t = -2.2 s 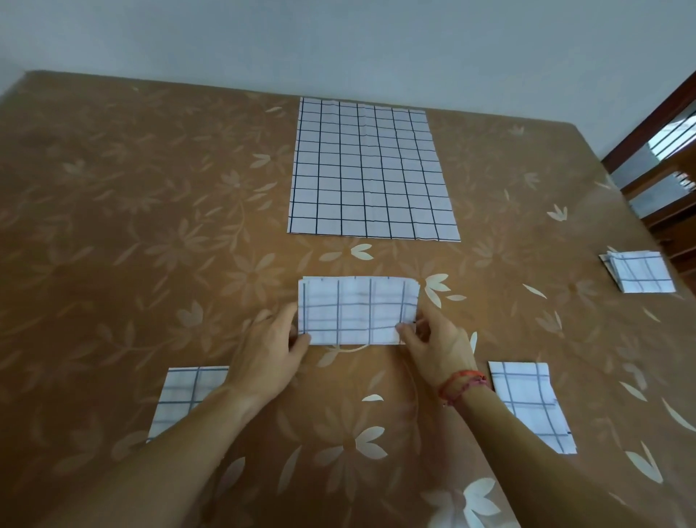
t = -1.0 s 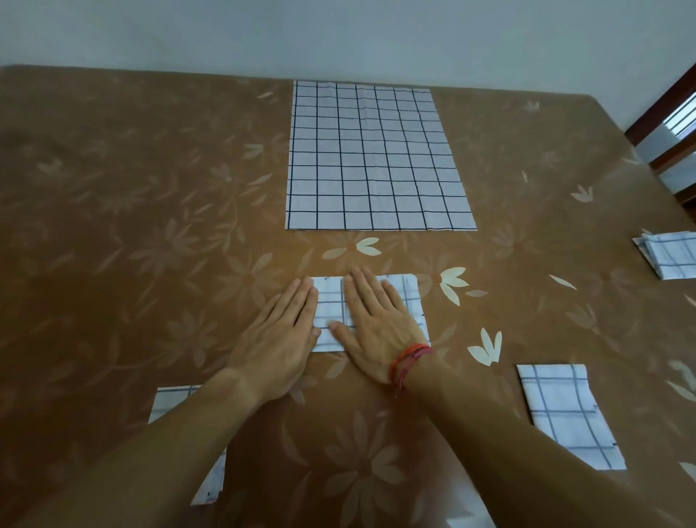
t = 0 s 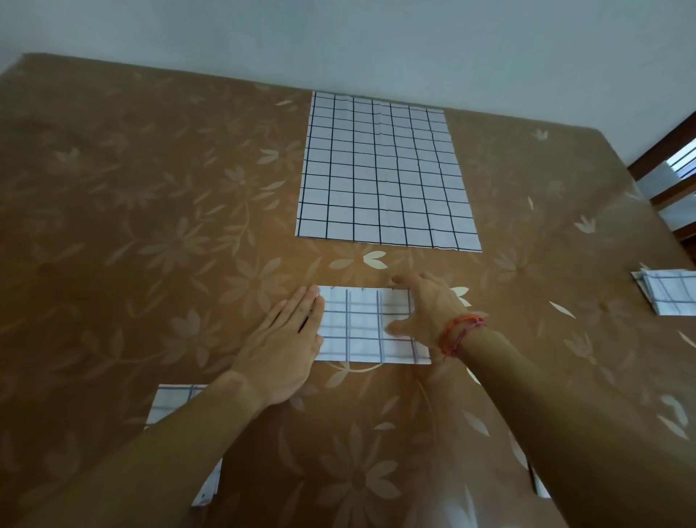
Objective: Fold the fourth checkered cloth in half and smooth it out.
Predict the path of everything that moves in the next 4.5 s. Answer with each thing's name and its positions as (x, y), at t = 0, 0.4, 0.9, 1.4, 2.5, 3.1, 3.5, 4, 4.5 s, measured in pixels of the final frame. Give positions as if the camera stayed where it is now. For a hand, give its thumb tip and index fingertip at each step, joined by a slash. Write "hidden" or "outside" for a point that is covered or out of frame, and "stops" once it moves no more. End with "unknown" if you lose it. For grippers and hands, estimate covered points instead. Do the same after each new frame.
small folded white checkered cloth: (368, 324) (368, 324) (377, 326) (373, 352) (367, 356) stops
left hand: (319, 332)/(320, 291) (318, 332)/(321, 291) (324, 324)/(323, 286) (334, 391)/(343, 362) (324, 372)/(322, 376) (320, 357)/(324, 320) (319, 362)/(329, 328) (319, 365)/(325, 330) (319, 361)/(335, 315)
right hand: (389, 328)/(389, 281) (392, 299)/(397, 304) (415, 316)/(416, 317) (395, 385)/(392, 382) (396, 385)/(395, 384) (381, 351)/(388, 318) (340, 352)/(342, 321) (341, 360)/(349, 316) (377, 363)/(386, 317)

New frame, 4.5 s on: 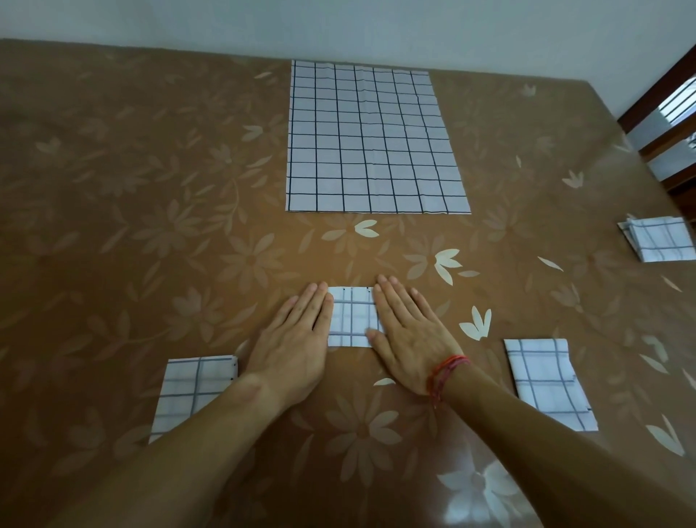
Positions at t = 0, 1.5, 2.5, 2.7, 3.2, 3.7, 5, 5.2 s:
small folded white checkered cloth: (360, 317) (361, 350) outside outside outside outside outside outside
left hand: (318, 326)/(330, 283) (308, 327)/(293, 289) outside unknown
right hand: (374, 326)/(379, 282) (386, 327)/(384, 331) outside outside outside outside outside outside

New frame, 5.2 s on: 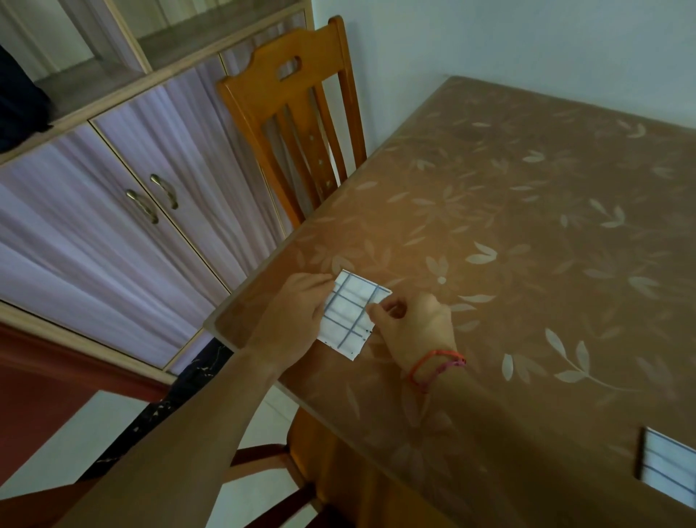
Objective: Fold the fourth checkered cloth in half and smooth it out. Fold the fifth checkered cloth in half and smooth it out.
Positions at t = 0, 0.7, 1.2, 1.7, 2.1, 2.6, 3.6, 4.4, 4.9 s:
small folded white checkered cloth: (349, 314) (341, 314) (347, 314) (346, 314) (343, 313) (345, 312) (344, 310) (330, 289) (330, 289)
left hand: (322, 293)/(330, 274) (328, 319)/(338, 282) (314, 348)/(319, 307) (317, 363)/(322, 330) (280, 320)/(292, 319) (282, 336)/(305, 338) (290, 335)/(311, 339) (537, 401)/(512, 345) unknown
right hand: (373, 304)/(377, 314) (342, 320)/(352, 277) (355, 338)/(374, 290) (353, 337)/(374, 287) (366, 298)/(371, 306) (371, 262)/(372, 293) (368, 257)/(368, 284) outside/(687, 341) unknown

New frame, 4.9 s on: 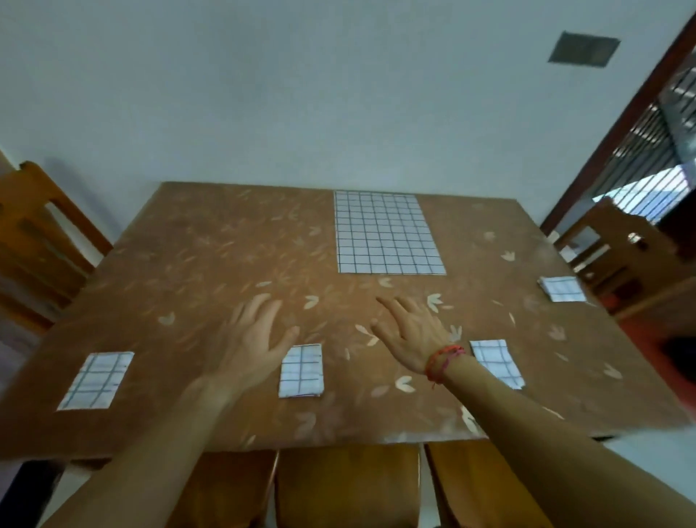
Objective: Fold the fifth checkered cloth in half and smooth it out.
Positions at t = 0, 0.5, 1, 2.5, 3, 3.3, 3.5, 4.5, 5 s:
large white checkered cloth: (384, 231) (384, 231) (384, 231) (391, 239) (395, 256) (397, 270) (397, 285) (393, 285) (386, 291)
left hand: (297, 324)/(280, 302) (351, 320)/(335, 293) (371, 293)/(355, 273) (375, 280)/(368, 273) (353, 286)/(361, 280) (353, 305)/(360, 302) (352, 318)/(358, 315) (380, 319)/(387, 303) (391, 340)/(390, 326)
right hand: (372, 317)/(377, 296) (422, 316)/(427, 290) (418, 296)/(424, 277) (416, 286)/(424, 283) (445, 292)/(442, 286) (464, 326)/(457, 318) (469, 319)/(463, 319) (441, 266)/(445, 269) (423, 279)/(433, 262)

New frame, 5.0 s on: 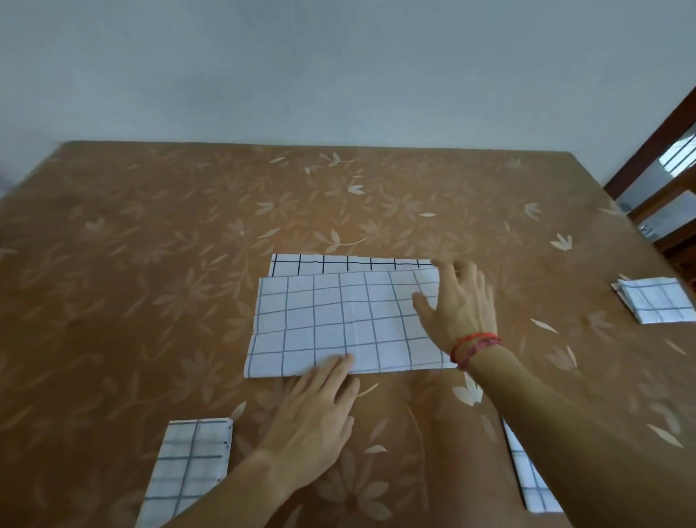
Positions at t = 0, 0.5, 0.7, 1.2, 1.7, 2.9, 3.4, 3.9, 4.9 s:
large white checkered cloth: (351, 318) (356, 310) (356, 310) (357, 309) (357, 310) (354, 309) (352, 307) (362, 315) (370, 344)
left hand: (352, 415)/(354, 383) (347, 402)/(343, 375) (349, 397)/(344, 371) (331, 393)/(326, 369) (297, 388)/(279, 346) (306, 391)/(280, 343) (304, 391)/(278, 342) (309, 396)/(276, 339) (313, 416)/(343, 360)
right hand: (417, 297)/(435, 267) (375, 386)/(385, 357) (378, 385)/(391, 357) (339, 399)/(343, 364) (350, 402)/(369, 354) (413, 311)/(453, 308) (405, 320)/(431, 310) (445, 304)/(449, 314) (405, 443)/(411, 419)

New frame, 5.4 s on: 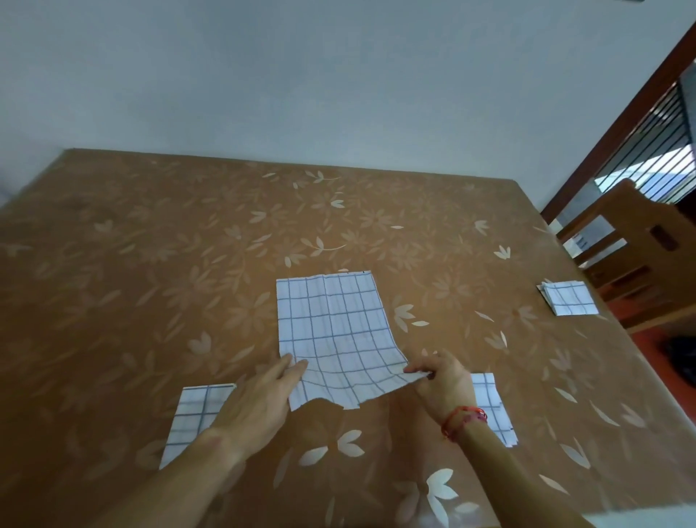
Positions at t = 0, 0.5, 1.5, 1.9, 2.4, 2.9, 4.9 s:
large white checkered cloth: (343, 333) (336, 349) (341, 330) (338, 327) (340, 330) stops

